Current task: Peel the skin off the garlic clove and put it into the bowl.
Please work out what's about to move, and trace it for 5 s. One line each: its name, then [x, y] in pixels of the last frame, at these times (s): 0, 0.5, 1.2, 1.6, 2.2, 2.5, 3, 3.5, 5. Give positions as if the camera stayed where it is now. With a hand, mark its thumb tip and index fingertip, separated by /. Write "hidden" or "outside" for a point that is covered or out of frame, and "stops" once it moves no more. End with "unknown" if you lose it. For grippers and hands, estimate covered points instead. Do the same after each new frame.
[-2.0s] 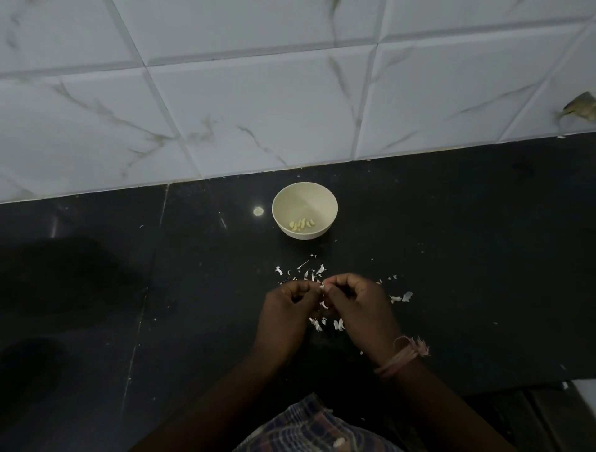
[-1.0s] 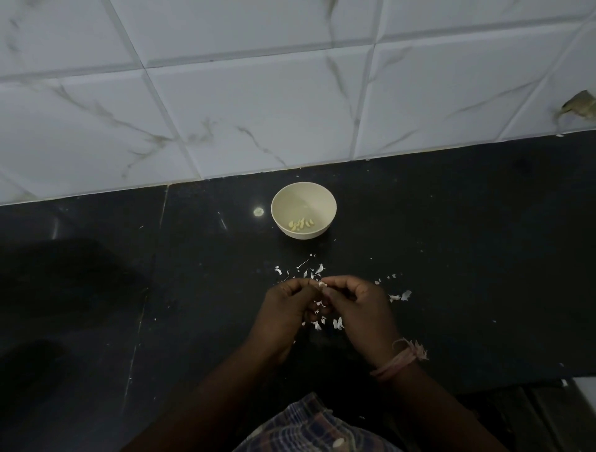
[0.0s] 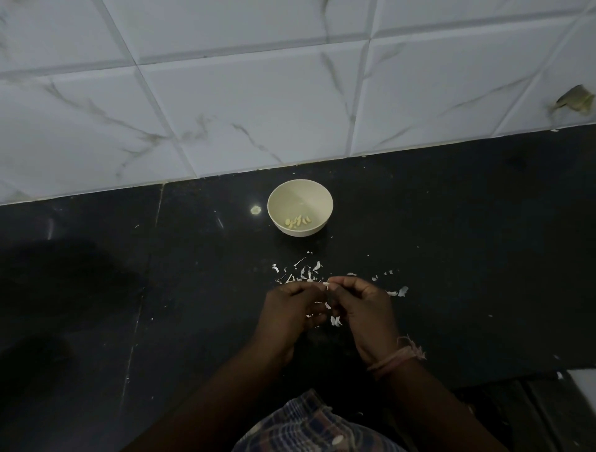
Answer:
small garlic clove: [326, 284] [321, 286] [316, 277] [315, 272] [320, 273] [317, 275] [311, 278] [314, 273] [317, 277]
left hand: [322, 290]/[329, 291] [317, 292]/[322, 298] [312, 278]/[320, 283] [311, 276]/[316, 279] [306, 284]/[313, 274] [314, 279]/[320, 280] [307, 280]/[313, 284] [310, 275]/[314, 277] [313, 282]/[316, 275]
right hand: [330, 287]/[327, 283] [328, 292]/[322, 289] [324, 278]/[322, 271] [320, 275]/[314, 271] [326, 271]/[320, 272] [322, 272]/[318, 273] [316, 279]/[310, 279] [322, 272]/[312, 271] [322, 279]/[317, 278]

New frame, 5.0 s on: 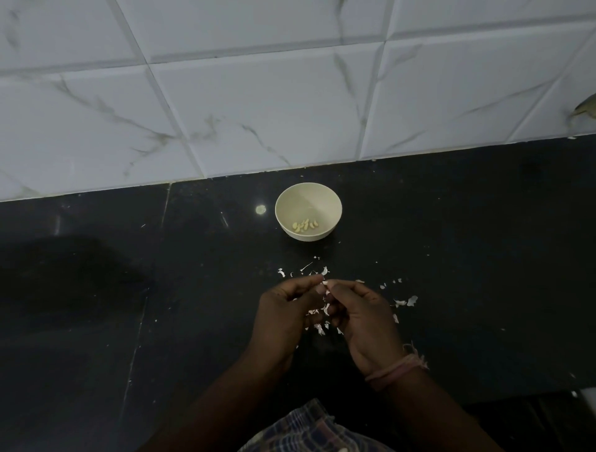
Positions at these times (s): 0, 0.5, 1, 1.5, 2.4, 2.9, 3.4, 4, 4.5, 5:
left hand: [321, 289]/[324, 283] [319, 283]/[325, 281] [320, 284]/[324, 279] [324, 287]/[330, 280] [324, 285]/[333, 274] [323, 286]/[333, 275] [320, 281]/[328, 282] [318, 285]/[328, 290] [308, 305]/[315, 287] [322, 286]/[327, 280]
right hand: [330, 287]/[325, 285] [331, 282]/[325, 284] [327, 286]/[325, 286] [327, 286]/[326, 287] [332, 276]/[328, 281] [329, 280]/[328, 281] [344, 278]/[331, 285] [332, 281]/[323, 270] [332, 282]/[327, 278] [330, 280]/[326, 279]

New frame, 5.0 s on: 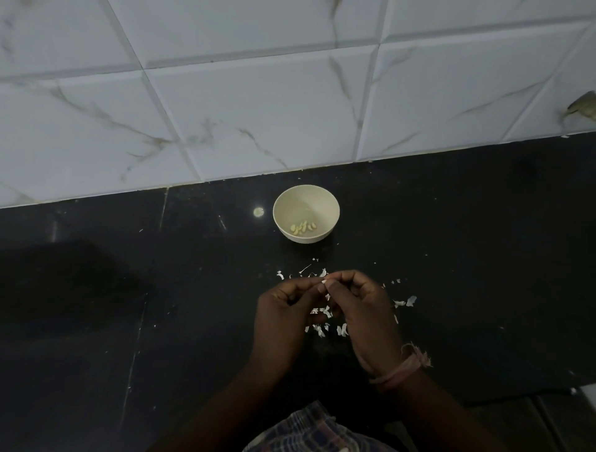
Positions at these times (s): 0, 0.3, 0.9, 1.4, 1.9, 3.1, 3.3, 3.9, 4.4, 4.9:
right hand: [329, 282]/[325, 280] [328, 284]/[326, 284] [329, 294]/[328, 292] [325, 292]/[326, 296] [327, 283]/[324, 290] [325, 278]/[324, 287] [329, 280]/[326, 287] [335, 291]/[339, 278] [328, 283]/[322, 279] [325, 286]/[319, 284]

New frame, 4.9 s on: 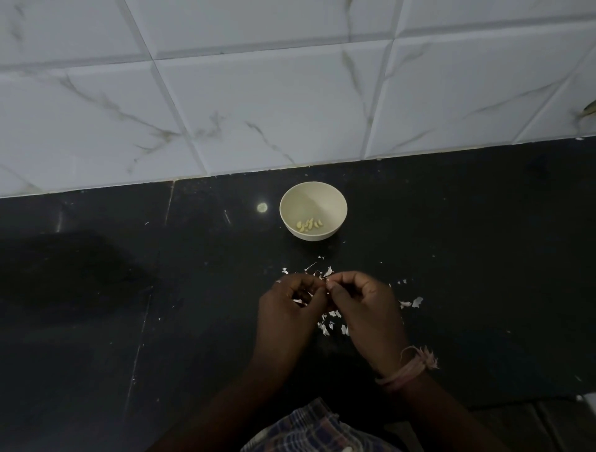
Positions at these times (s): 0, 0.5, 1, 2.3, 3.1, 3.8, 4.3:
left hand: [324, 288]/[326, 286] [325, 294]/[329, 295] [323, 283]/[326, 289] [313, 277]/[319, 274] [322, 283]/[323, 274] [325, 279]/[321, 266] [324, 280]/[319, 267]
right hand: [332, 285]/[326, 282] [331, 291]/[323, 286] [331, 283]/[330, 277] [336, 274]/[335, 265] [330, 279]/[336, 272] [334, 272]/[342, 265] [328, 276]/[335, 261]

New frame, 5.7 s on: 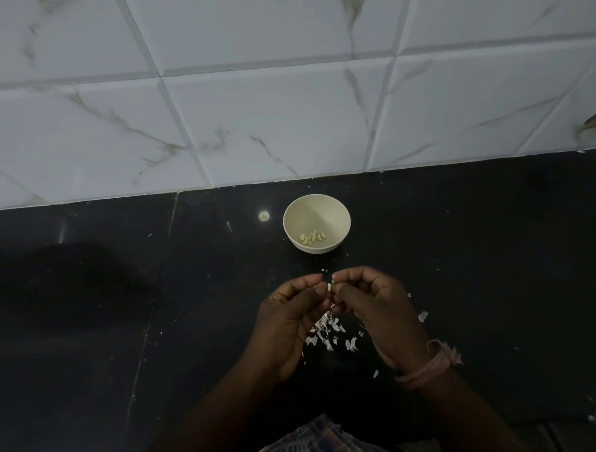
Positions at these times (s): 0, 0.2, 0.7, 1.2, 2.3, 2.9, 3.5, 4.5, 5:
small garlic clove: [330, 288] [330, 286] [332, 285] [336, 287] [334, 293] [335, 285] [333, 288] [322, 240] [318, 221]
left hand: [323, 293]/[324, 281] [327, 291]/[323, 280] [327, 291]/[329, 282] [329, 293]/[335, 285] [328, 297]/[336, 292] [330, 295]/[335, 286] [326, 294]/[333, 288] [313, 243]/[312, 238] [331, 312]/[339, 303]
right hand: [337, 288]/[334, 280] [334, 287]/[334, 279] [332, 291]/[338, 280] [336, 296]/[341, 283] [340, 293]/[351, 283] [341, 286]/[346, 274] [333, 292]/[340, 276] [355, 292]/[358, 289] [363, 312]/[362, 322]

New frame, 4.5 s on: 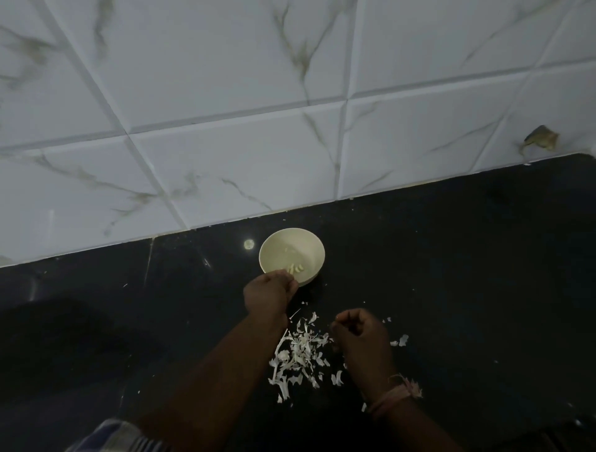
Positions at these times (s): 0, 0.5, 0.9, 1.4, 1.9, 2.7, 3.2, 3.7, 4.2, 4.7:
small garlic clove: [298, 274] [293, 255] stops
small garlic clove: hidden hidden hidden hidden [380, 348] [322, 329] [308, 340] [306, 347] [302, 342] [306, 331]
left hand: [289, 278]/[287, 274] [313, 347]/[320, 337] [334, 357]/[342, 352] [343, 360]/[349, 353] [344, 362]/[351, 356] [320, 337]/[326, 328] [306, 346]/[311, 337] [306, 358]/[311, 341] [299, 357]/[307, 340] [305, 340]/[304, 322]
right hand: [334, 325]/[336, 321] [344, 344]/[344, 355] [382, 345]/[373, 344] [381, 348]/[378, 333] [383, 348]/[375, 342] [329, 333]/[323, 330] [313, 343]/[310, 341] [308, 350]/[302, 351] [302, 348]/[297, 352] [311, 331]/[307, 333]

